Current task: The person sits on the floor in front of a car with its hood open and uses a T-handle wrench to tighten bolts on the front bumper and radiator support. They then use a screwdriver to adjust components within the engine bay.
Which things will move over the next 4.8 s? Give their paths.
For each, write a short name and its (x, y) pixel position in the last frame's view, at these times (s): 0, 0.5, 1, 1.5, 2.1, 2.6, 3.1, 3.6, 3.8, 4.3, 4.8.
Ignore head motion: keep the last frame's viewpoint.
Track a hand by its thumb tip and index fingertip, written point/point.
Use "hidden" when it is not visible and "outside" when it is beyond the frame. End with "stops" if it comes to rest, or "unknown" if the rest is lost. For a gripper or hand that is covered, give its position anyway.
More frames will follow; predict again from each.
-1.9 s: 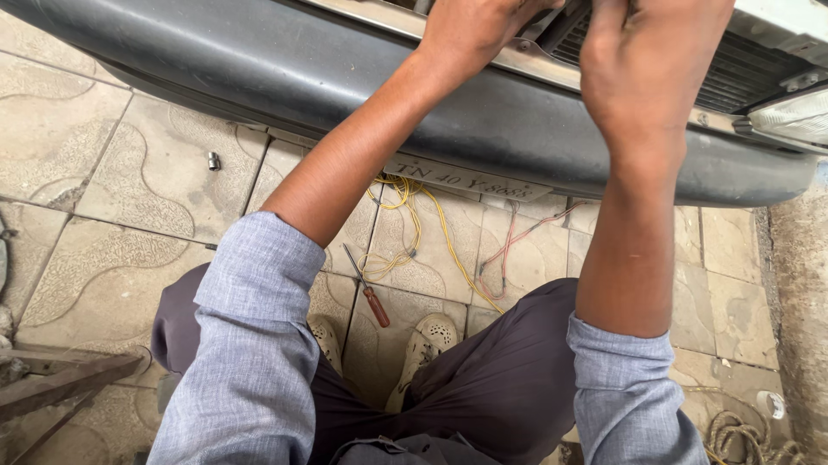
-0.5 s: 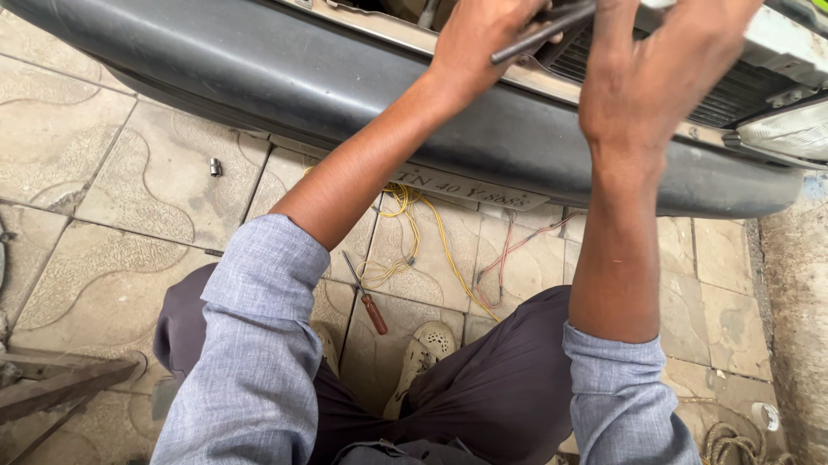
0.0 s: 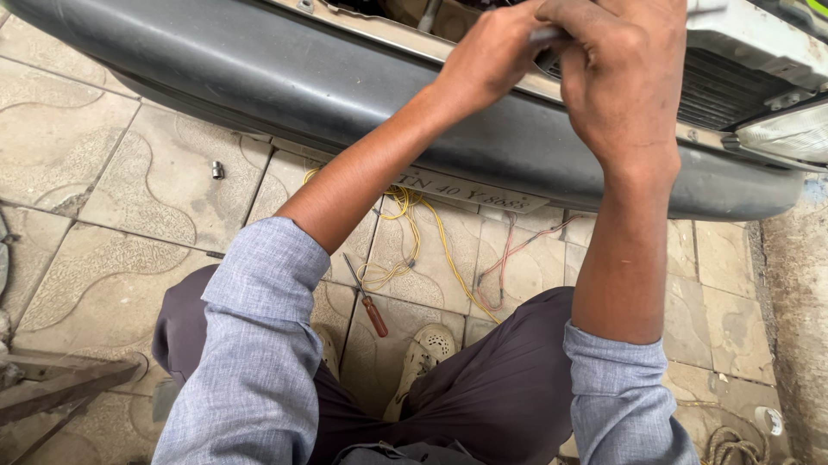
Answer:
dark metal T-handle wrench: (569, 31) outside outside outside outside (571, 19) (562, 27) (576, 19) (568, 0) outside outside
left hand: (554, 40)/(572, 26) (561, 18)/outside (567, 17)/outside outside (555, 11)/outside (561, 19)/outside (555, 20)/outside (557, 23)/outside (549, 22)/(557, 0) outside outside
right hand: (570, 45)/(559, 26) outside outside outside (620, 3)/outside (612, 2)/outside outside (610, 28)/outside (583, 16)/outside outside outside

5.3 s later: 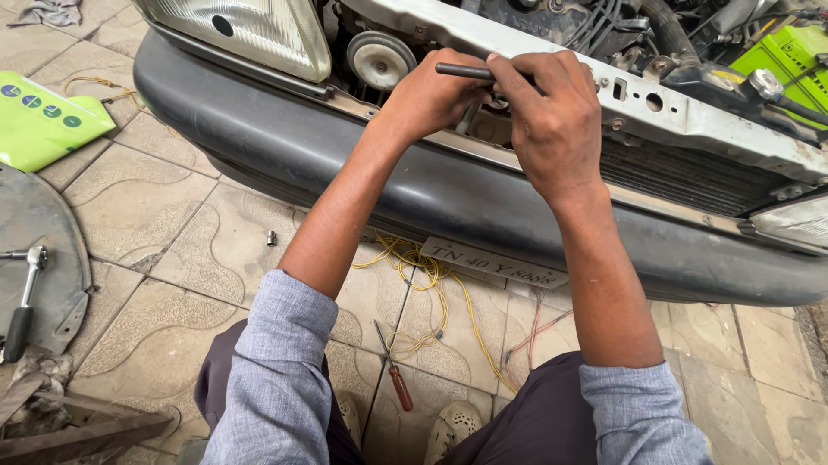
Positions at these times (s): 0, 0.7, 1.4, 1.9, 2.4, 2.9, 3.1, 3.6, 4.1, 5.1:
dark metal T-handle wrench: (492, 80) (507, 49) (505, 48) (504, 48) (493, 82) (499, 77) (496, 84) (504, 74) (484, 105) (505, 95)
left hand: (487, 92)/(491, 83) (488, 77)/(504, 58) (484, 78)/(504, 58) (482, 79)/(501, 60) (492, 94)/(508, 69) (502, 95)/(503, 71) (497, 100)/(510, 78) (498, 99)/(504, 81) (489, 113)/(486, 100) (485, 116)/(494, 101)
right hand: (515, 88)/(493, 62) (523, 47)/(514, 21) (515, 50)/(509, 17) (517, 50)/(510, 19) (500, 74)/(479, 71) (510, 79)/(507, 62) (517, 82)/(503, 67) (509, 82)/(517, 58) (498, 110)/(489, 89) (500, 111)/(503, 58)

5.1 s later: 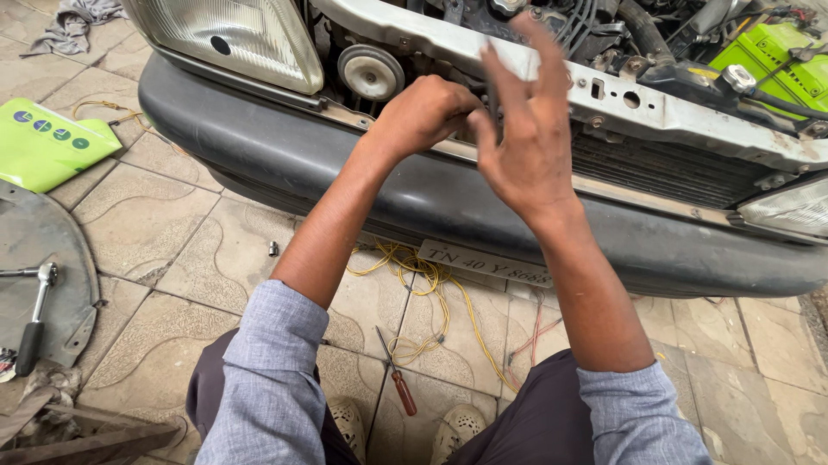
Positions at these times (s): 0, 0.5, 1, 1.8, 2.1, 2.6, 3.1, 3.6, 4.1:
dark metal T-handle wrench: (489, 103) (467, 121) (456, 130) (461, 128) (465, 113) (461, 110) (442, 132) (462, 114) (444, 105)
left hand: (472, 124)/(481, 110) (462, 118)/(471, 99) (466, 123)/(467, 107) (461, 125)/(467, 116) (467, 126)/(470, 113) (462, 123)/(468, 110) (457, 119)/(457, 104) (462, 124)/(463, 112) (460, 117)/(449, 104)
right hand: (483, 118)/(482, 68) (475, 128)/(464, 120) (488, 136)/(459, 132) (480, 141)/(453, 138) (477, 124)/(484, 81) (477, 127)/(472, 81) (460, 149)/(445, 109) (467, 126)/(477, 70) (469, 134)/(452, 100)

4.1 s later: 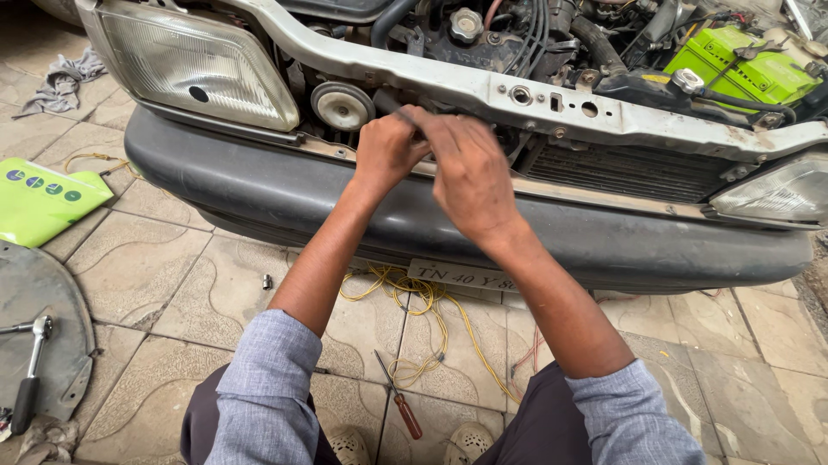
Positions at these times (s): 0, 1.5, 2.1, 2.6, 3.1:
dark metal T-handle wrench: (417, 127) (465, 129) (443, 179) (238, 303) (189, 416)
left hand: (435, 137)/(423, 125) (454, 135)/(435, 117) (463, 188)/(451, 176) (244, 294)/(233, 292) (259, 380)/(264, 382)
right hand: (441, 151)/(422, 122) (536, 146)/(525, 140) (497, 212)/(486, 205) (510, 131)/(513, 132) (455, 50)/(475, 27)

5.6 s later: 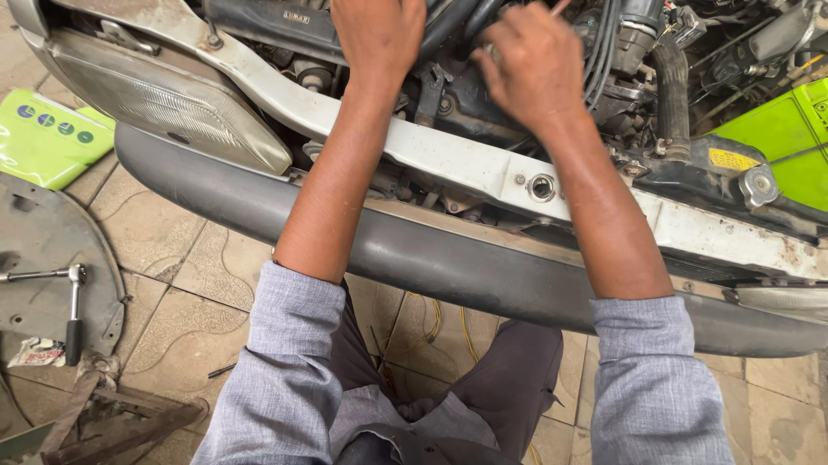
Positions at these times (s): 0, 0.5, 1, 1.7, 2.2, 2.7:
right hand: (477, 69)/(484, 41) (461, 101)/(421, 71) (475, 59)/(471, 49) (539, 5)/(541, 9) outside/(585, 1) (694, 29)/(672, 50)

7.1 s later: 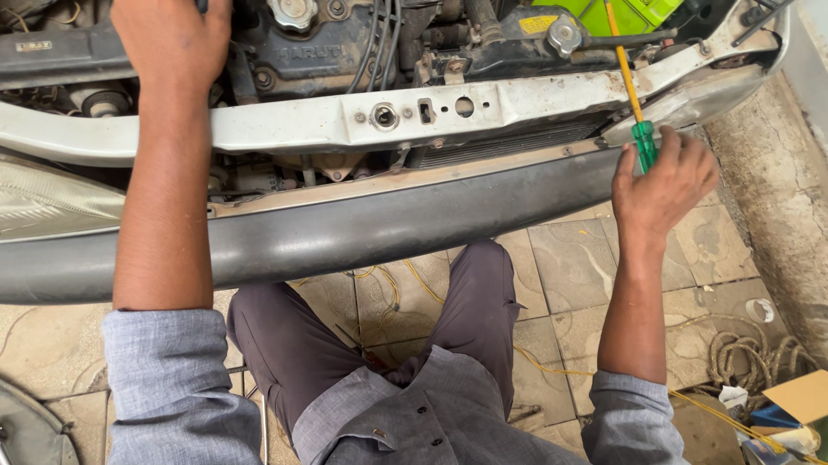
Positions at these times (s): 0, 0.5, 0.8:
right hand: (635, 147)/(666, 133) (562, 84)/(581, 58) (527, 51)/(545, 26)

